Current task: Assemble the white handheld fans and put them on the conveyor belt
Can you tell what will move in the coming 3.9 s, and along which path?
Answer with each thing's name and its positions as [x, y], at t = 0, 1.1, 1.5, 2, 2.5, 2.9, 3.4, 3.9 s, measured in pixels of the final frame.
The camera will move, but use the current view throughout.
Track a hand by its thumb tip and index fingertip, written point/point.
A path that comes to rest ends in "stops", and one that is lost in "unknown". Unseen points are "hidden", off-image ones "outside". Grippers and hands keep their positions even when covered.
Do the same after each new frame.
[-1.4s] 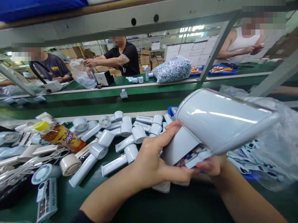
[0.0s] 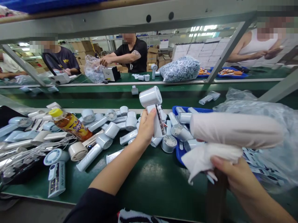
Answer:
white handheld fan: [154, 110] [161, 114] [157, 112] [154, 109] [159, 113] [165, 113] [172, 118] [173, 114]
cloth-wrapped mallet: [223, 152] [200, 137] [209, 144] [194, 163] [205, 176] [209, 171] [205, 147] [208, 154]
left hand: [155, 108]/[156, 110] [163, 114]/[162, 110] [158, 112]/[161, 111] [157, 112]/[159, 109] [158, 111]/[168, 110] [168, 121]/[171, 113] [167, 114]/[173, 111] [166, 113]/[174, 106]
right hand: [203, 155]/[200, 149] [184, 141]/[190, 150] [181, 145]/[188, 155] [190, 171]/[187, 164] [197, 182]/[192, 169] [198, 178]/[193, 166] [191, 152]/[189, 140] [188, 155]/[185, 143]

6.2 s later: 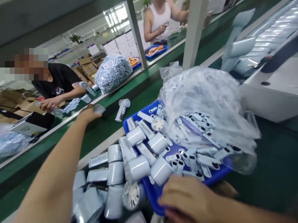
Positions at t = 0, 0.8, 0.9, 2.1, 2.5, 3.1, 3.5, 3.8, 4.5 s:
white handheld fan: [97, 110] outside outside outside outside hidden hidden hidden outside
left hand: [102, 112]/[95, 107] outside/[34, 222] outside/[41, 220] outside outside unknown

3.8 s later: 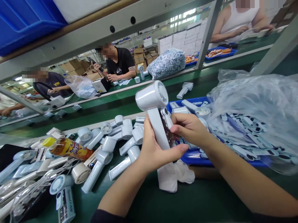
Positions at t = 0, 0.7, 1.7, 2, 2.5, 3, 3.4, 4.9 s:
white handheld fan: [156, 113] [134, 113] [148, 115] [151, 115] [151, 116] [155, 116] [146, 115] [174, 90]
cloth-wrapped mallet: [184, 173] [190, 175] [181, 132] [188, 134] [214, 131] [196, 137] [214, 138] hidden
left hand: [184, 142]/[167, 116] [131, 110]/[139, 112] [145, 115]/[152, 113] [148, 115]/[154, 114] [147, 116]/[153, 115] [150, 117]/[156, 117] [149, 115]/[151, 115] unknown
right hand: [167, 127]/[174, 130] [191, 183]/[184, 170] [175, 144]/[188, 151] [179, 147]/[192, 155] [184, 147]/[198, 156] [183, 150]/[199, 160] [199, 150]/[216, 163] unknown

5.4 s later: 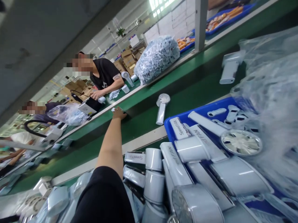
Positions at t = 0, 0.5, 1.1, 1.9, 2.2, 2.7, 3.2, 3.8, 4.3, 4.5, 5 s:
white handheld fan: [119, 113] [108, 128] outside outside outside [163, 222] outside outside outside outside outside
left hand: [123, 111]/[120, 108] [103, 127]/[101, 116] unknown

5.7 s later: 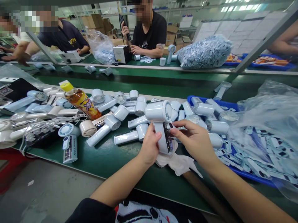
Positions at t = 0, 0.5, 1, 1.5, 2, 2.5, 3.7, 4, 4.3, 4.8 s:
white handheld fan: [161, 124] [163, 123] [169, 124] [173, 124] [176, 126] [188, 129] [148, 118] [150, 118] [152, 120] [153, 120]
cloth-wrapped mallet: [181, 164] [181, 164] [181, 164] [181, 164] [181, 164] [181, 164] [225, 166] [188, 149] [186, 148] [193, 148]
small pale blue cover plate: [170, 126] [174, 130] [177, 133] [179, 135] [179, 138] [187, 143] [155, 122] [158, 123] [159, 124] [161, 127]
left hand: [161, 130]/[164, 120] [177, 144]/[169, 119] [177, 147]/[165, 123] [179, 147]/[169, 122] [181, 149]/[171, 125] [184, 155]/[177, 125] [146, 117]/[152, 119] [147, 120]/[151, 120] [149, 120]/[153, 120] [152, 120]/[155, 122]
right hand: [170, 128]/[170, 126] [173, 129]/[175, 133] [172, 137]/[177, 138] [175, 135]/[181, 142] [176, 139]/[179, 137] [186, 145]/[179, 127] [226, 190]/[219, 195] [186, 160]/[194, 181] [181, 158]/[189, 176] [187, 158]/[196, 180]

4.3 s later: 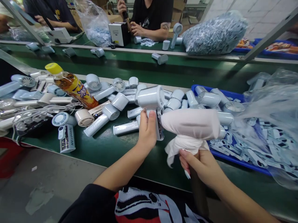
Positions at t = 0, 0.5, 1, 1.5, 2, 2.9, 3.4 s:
white handheld fan: [154, 110] [155, 110] [155, 112] [161, 116] [157, 115] [164, 118] [161, 113]
cloth-wrapped mallet: [190, 140] [197, 140] [174, 160] stops
small pale blue cover plate: [162, 114] [163, 117] [163, 117] [169, 123] [168, 124] [173, 129] [170, 124]
left hand: [151, 110]/[155, 110] [154, 110]/[157, 112] [154, 112]/[157, 112] [161, 115]/[166, 111] [154, 111]/[158, 112] [183, 143]/[167, 116] [173, 125]/[164, 109]
right hand: [184, 149]/[191, 167] [190, 150]/[197, 170] [178, 147]/[175, 139] [167, 129]/[173, 137] [170, 124]/[177, 134] [168, 136]/[176, 140] [169, 125]/[176, 133]

